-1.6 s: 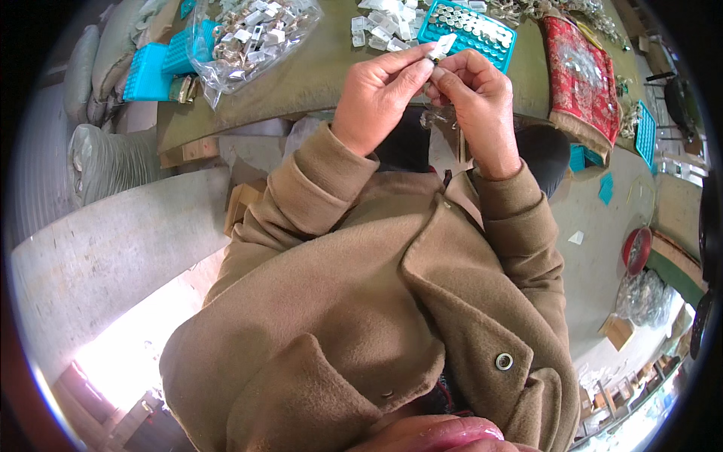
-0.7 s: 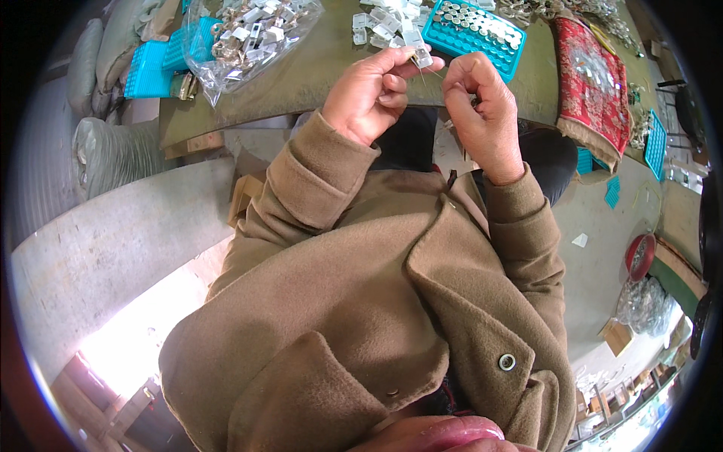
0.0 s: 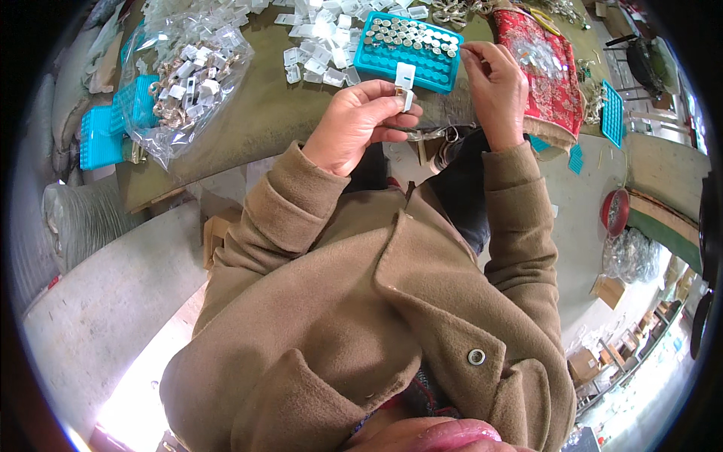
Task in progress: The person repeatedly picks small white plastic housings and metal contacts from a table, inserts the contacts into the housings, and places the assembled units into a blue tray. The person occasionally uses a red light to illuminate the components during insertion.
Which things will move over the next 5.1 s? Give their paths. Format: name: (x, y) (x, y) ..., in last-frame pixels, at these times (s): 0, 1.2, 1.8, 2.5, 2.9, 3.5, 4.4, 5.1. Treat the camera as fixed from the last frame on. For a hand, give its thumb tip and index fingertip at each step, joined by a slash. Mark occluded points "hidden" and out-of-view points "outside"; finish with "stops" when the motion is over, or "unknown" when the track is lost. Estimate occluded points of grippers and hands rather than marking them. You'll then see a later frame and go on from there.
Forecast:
white plastic battery housing: (403, 88) (410, 59) (407, 70) (401, 64) (407, 73) (403, 77) (428, 99) (454, 117)
LED string with ribbon and circuit board: (427, 133) (417, 115) (414, 129) (423, 117) (415, 124) (415, 148) (424, 155) (454, 147)
left hand: (399, 98)/(410, 96) (397, 70)/(405, 65) (398, 90)/(404, 78) (395, 73)/(407, 76) (401, 89)/(411, 83) (392, 97)/(398, 78) (403, 97)/(418, 99) (439, 103)/(448, 115)
right hand: (465, 52)/(468, 49) (445, 54)/(453, 46) (416, 92)/(412, 82) (440, 53)/(439, 40) (423, 75)/(421, 62) (409, 84)/(423, 70) (435, 95)/(415, 80) (457, 127)/(457, 103)

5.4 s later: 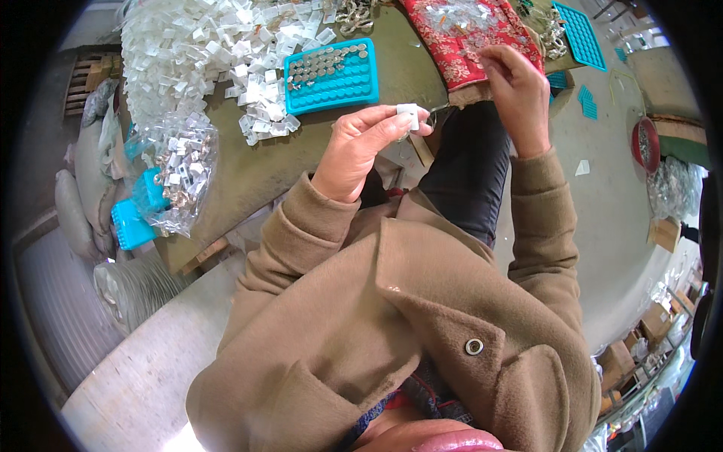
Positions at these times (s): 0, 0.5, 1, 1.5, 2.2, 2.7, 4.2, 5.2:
white plastic battery housing: (408, 115) (414, 113) (393, 102) (372, 114) (362, 118) (354, 117) hidden (290, 149)
LED string with ribbon and circuit board: (429, 120) (401, 167) (394, 165) (371, 175) (366, 177) (370, 135) (296, 164) (313, 175)
white plastic battery housing: hidden hidden hidden hidden hidden hidden (277, 120) (292, 115)
small clear plastic tab: hidden (473, 47) (446, 67) (381, 109) (373, 110) hidden hidden hidden
left hand: (404, 117)/(420, 111) (407, 113)/(431, 116) (374, 104)/(401, 101) (357, 111)/(377, 111) (344, 114)/(364, 120) (352, 119)/(361, 119) (263, 120)/(279, 110) (280, 122)/(302, 113)
right hand: (477, 62)/(475, 53) (477, 49)/(475, 43) (446, 69)/(440, 60) (390, 105)/(383, 97) (379, 107)/(377, 107) (372, 116)/(363, 111) (304, 68)/(310, 68) (299, 4)/(301, 3)

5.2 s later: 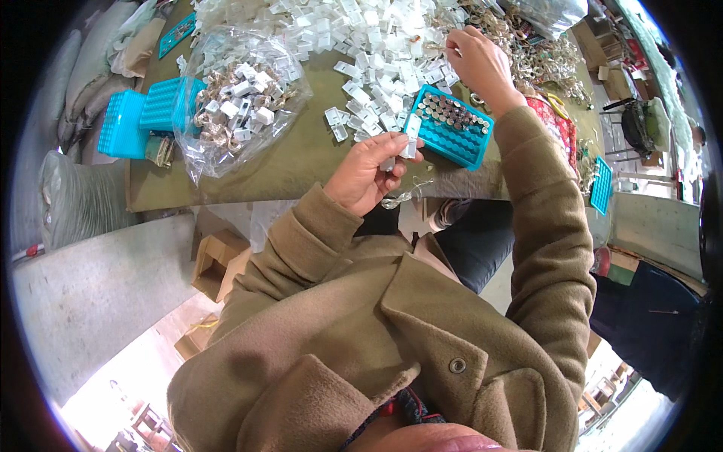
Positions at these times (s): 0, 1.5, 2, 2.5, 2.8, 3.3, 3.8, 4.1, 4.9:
white plastic battery housing: (387, 164) hidden hidden hidden hidden hidden hidden hidden (406, 193)
LED string with ribbon and circuit board: (398, 199) (414, 243) (413, 233) (412, 223) (418, 219) (422, 218) (420, 217) (416, 220) (408, 227)
white plastic battery housing: (410, 137) (421, 173) (433, 175) (413, 164) (434, 163) (456, 166) (457, 168) (459, 165) (435, 161)
LED string with ribbon and circuit board: (461, 47) (439, 215) (458, 208) (461, 212) (463, 219) (455, 225) (454, 224) (454, 220) (462, 216)
left hand: (400, 137)/(416, 140) (441, 187)/(443, 189) (452, 189)/(453, 186) (443, 179)/(447, 170) (446, 182)/(453, 171) (448, 182)/(453, 166) (444, 179)/(449, 159) (447, 180)/(452, 160) (430, 167)/(441, 160)
right hand: (453, 46)/(453, 45) (464, 190)/(462, 172) (467, 185)/(469, 182) (473, 184)/(475, 179) (473, 190)/(469, 187) (471, 188)/(466, 188) (467, 188)/(463, 188) (461, 183)/(460, 181) (466, 182)/(468, 169)

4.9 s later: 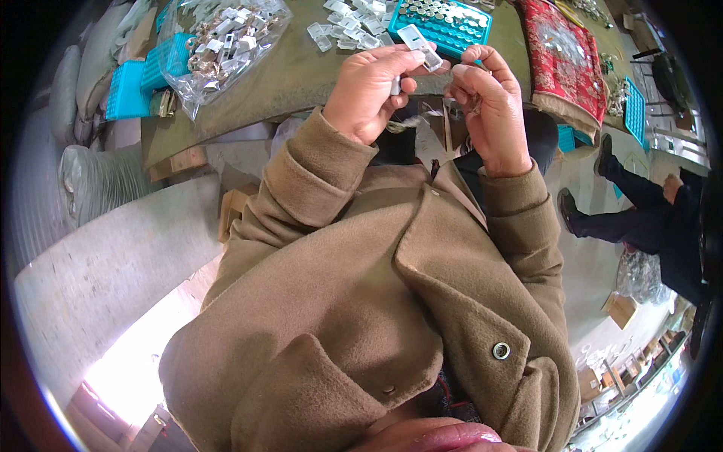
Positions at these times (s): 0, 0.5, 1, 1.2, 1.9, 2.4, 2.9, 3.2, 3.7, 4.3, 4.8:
white plastic battery housing: (394, 86) (391, 82) (407, 88) stops
LED string with ribbon and circuit board: (402, 124) (417, 138) (397, 114) (399, 114) (400, 112) (401, 111) (401, 115) (402, 113) (401, 111) (402, 116) (402, 117)
white plastic battery housing: (421, 49) (420, 46) (425, 50) (429, 50) (431, 43) (428, 48) (430, 49) (431, 47) (435, 42) (433, 48) (434, 49)
LED string with ribbon and circuit board: (465, 108) (460, 102) (448, 94) (448, 91) (446, 88) (446, 94) (446, 95) (443, 89) (443, 90) (442, 92) (440, 96)
left hand: (416, 53)/(430, 49) (401, 47)/(425, 50) (425, 60)/(436, 59) (427, 60)/(437, 60) (427, 52)/(437, 53) (424, 59)/(434, 59) (427, 60)/(437, 60) (426, 59)/(436, 58) (431, 59)/(439, 56) (423, 58)/(433, 59) (424, 59)/(435, 63)
right hand: (463, 67)/(462, 53) (459, 66)/(458, 61) (496, 28)/(496, 24) (488, 29)/(489, 24) (449, 40)/(456, 11) (497, 30)/(496, 24) (480, 31)/(478, 20) (474, 32)/(472, 25) (448, 57)/(454, 46) (457, 62)/(448, 52) (464, 42)/(466, 39)

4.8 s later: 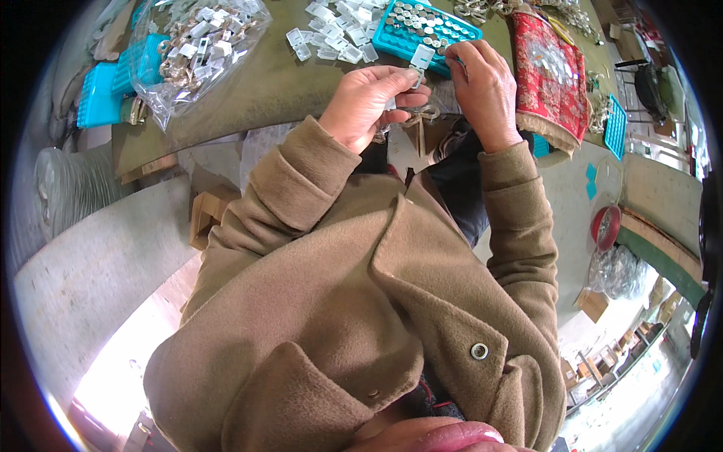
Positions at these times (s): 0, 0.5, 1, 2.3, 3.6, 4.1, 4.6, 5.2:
white plastic battery housing: (390, 104) (392, 105) hidden hidden hidden (447, 126) stops
white plastic battery housing: (419, 64) (422, 61) (429, 66) (430, 82) (486, 107) stops
LED string with ribbon and circuit board: (421, 113) (425, 108) (429, 126) (432, 156) (459, 151) stops
small clear plastic tab: hidden hidden hidden hidden hidden hidden (559, 90) (531, 92)
left hand: (409, 74)/(419, 79) (416, 79)/(426, 77) (424, 87)/(430, 71) (410, 68)/(424, 82) (484, 106)/(493, 116) stops
right hand: (451, 57)/(453, 54) (445, 71)/(448, 58) (437, 82)/(434, 73) (425, 106)/(424, 66) (551, 86)/(552, 88) (546, 89)/(552, 94) (565, 94)/(557, 85) (534, 96)/(535, 88)

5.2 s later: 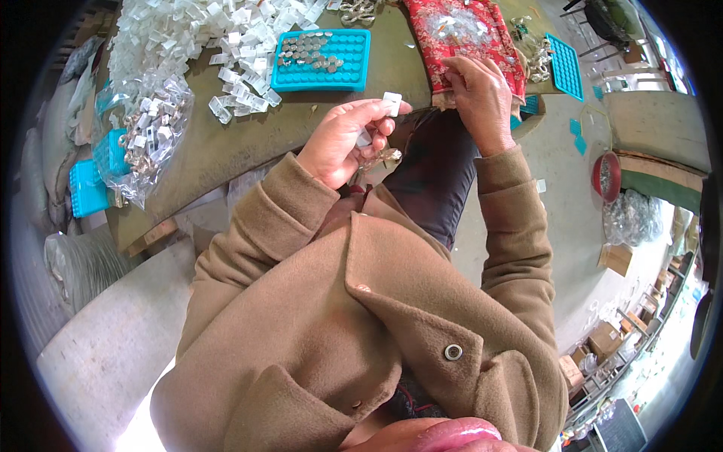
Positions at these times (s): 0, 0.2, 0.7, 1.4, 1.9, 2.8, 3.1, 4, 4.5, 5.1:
white plastic battery housing: (363, 138) (363, 138) (352, 131) (344, 141) (320, 146) hidden hidden hidden hidden hidden
white plastic battery housing: (391, 104) (391, 105) (380, 92) (369, 99) (345, 108) (139, 87) (152, 107) hidden hidden hidden
LED string with ribbon and circuit board: (381, 158) (380, 159) (375, 147) (362, 157) (343, 162) (148, 113) (164, 122) hidden hidden hidden
LED string with ribbon and circuit board: hidden hidden hidden hidden hidden hidden hidden outside outside (402, 4)
small clear plastic tab: (446, 68) (451, 71) (442, 70) (376, 95) (355, 104) hidden hidden hidden hidden hidden
left hand: (385, 103)/(406, 108) (385, 104)/(406, 109) (362, 88)/(389, 93) (359, 98)/(374, 99) (333, 99)/(346, 110) (132, 82)/(144, 79) (142, 102)/(141, 101) (246, 78)/(243, 58) (312, 112)/(322, 104) (335, 96)/(349, 94)
right hand: (451, 71)/(449, 62) (456, 76)/(455, 71) (445, 65)/(428, 48) (386, 101)/(384, 93) (364, 104)/(361, 98) outside outside outside outside outside

